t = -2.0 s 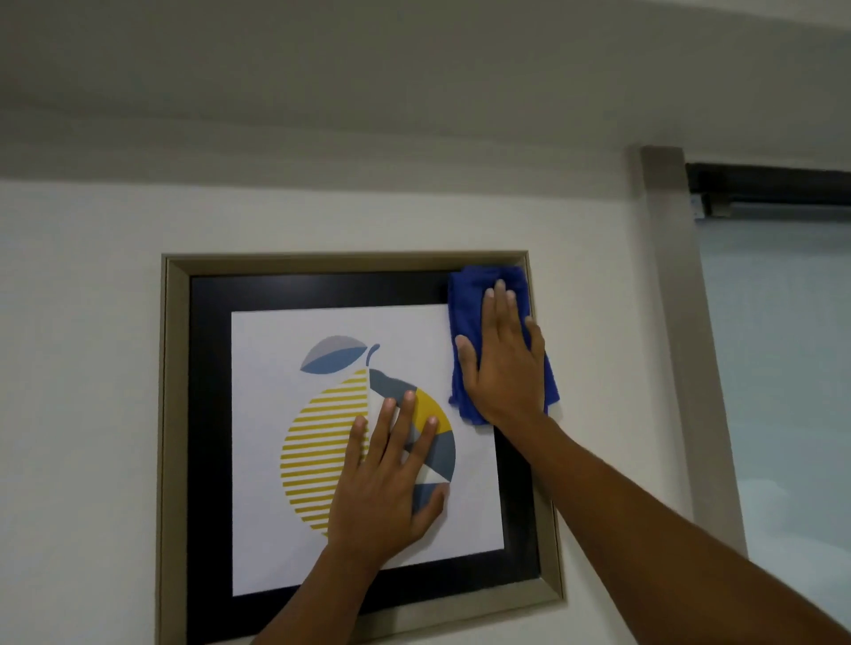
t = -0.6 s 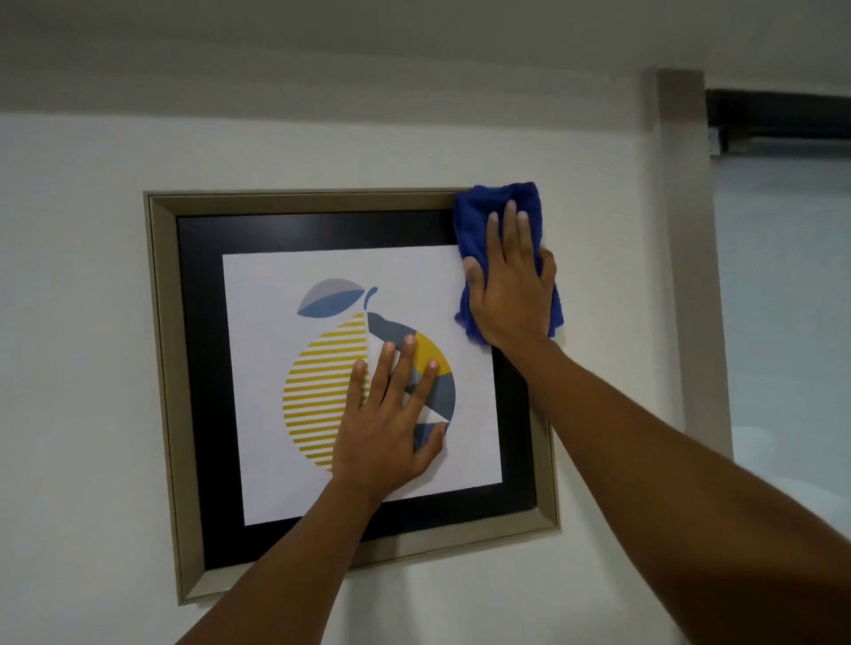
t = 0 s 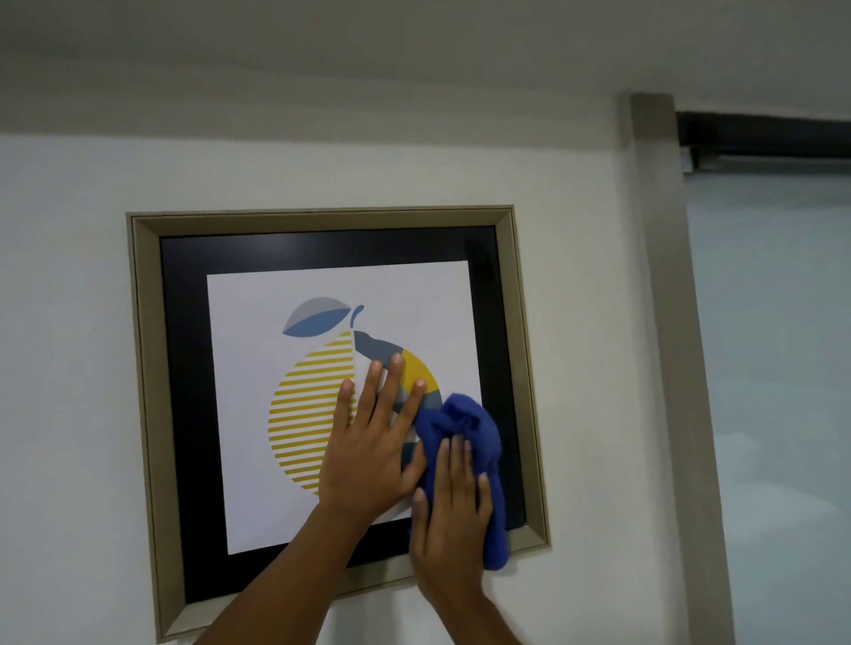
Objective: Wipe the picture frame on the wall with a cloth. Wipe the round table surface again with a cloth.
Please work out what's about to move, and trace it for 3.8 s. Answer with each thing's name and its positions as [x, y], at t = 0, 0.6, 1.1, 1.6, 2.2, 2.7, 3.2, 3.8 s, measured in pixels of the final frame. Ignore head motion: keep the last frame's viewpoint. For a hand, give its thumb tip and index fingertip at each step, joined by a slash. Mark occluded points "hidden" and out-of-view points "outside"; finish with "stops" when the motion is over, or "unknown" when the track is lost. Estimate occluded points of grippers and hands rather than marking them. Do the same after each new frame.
blue cloth: [463, 476] [500, 373] [490, 287] [486, 462] [520, 482] [620, 598] outside outside
left hand: [424, 435]/[413, 377] [429, 440]/[413, 377] [426, 439]/[413, 378] [431, 437]/[415, 375] [433, 449]/[420, 386] [601, 620]/[583, 539] outside outside
right hand: [429, 482]/[454, 438] [464, 357]/[483, 322] [464, 294]/[476, 256] [455, 465]/[484, 430] [505, 514]/[519, 476] [603, 623]/[610, 572] outside outside

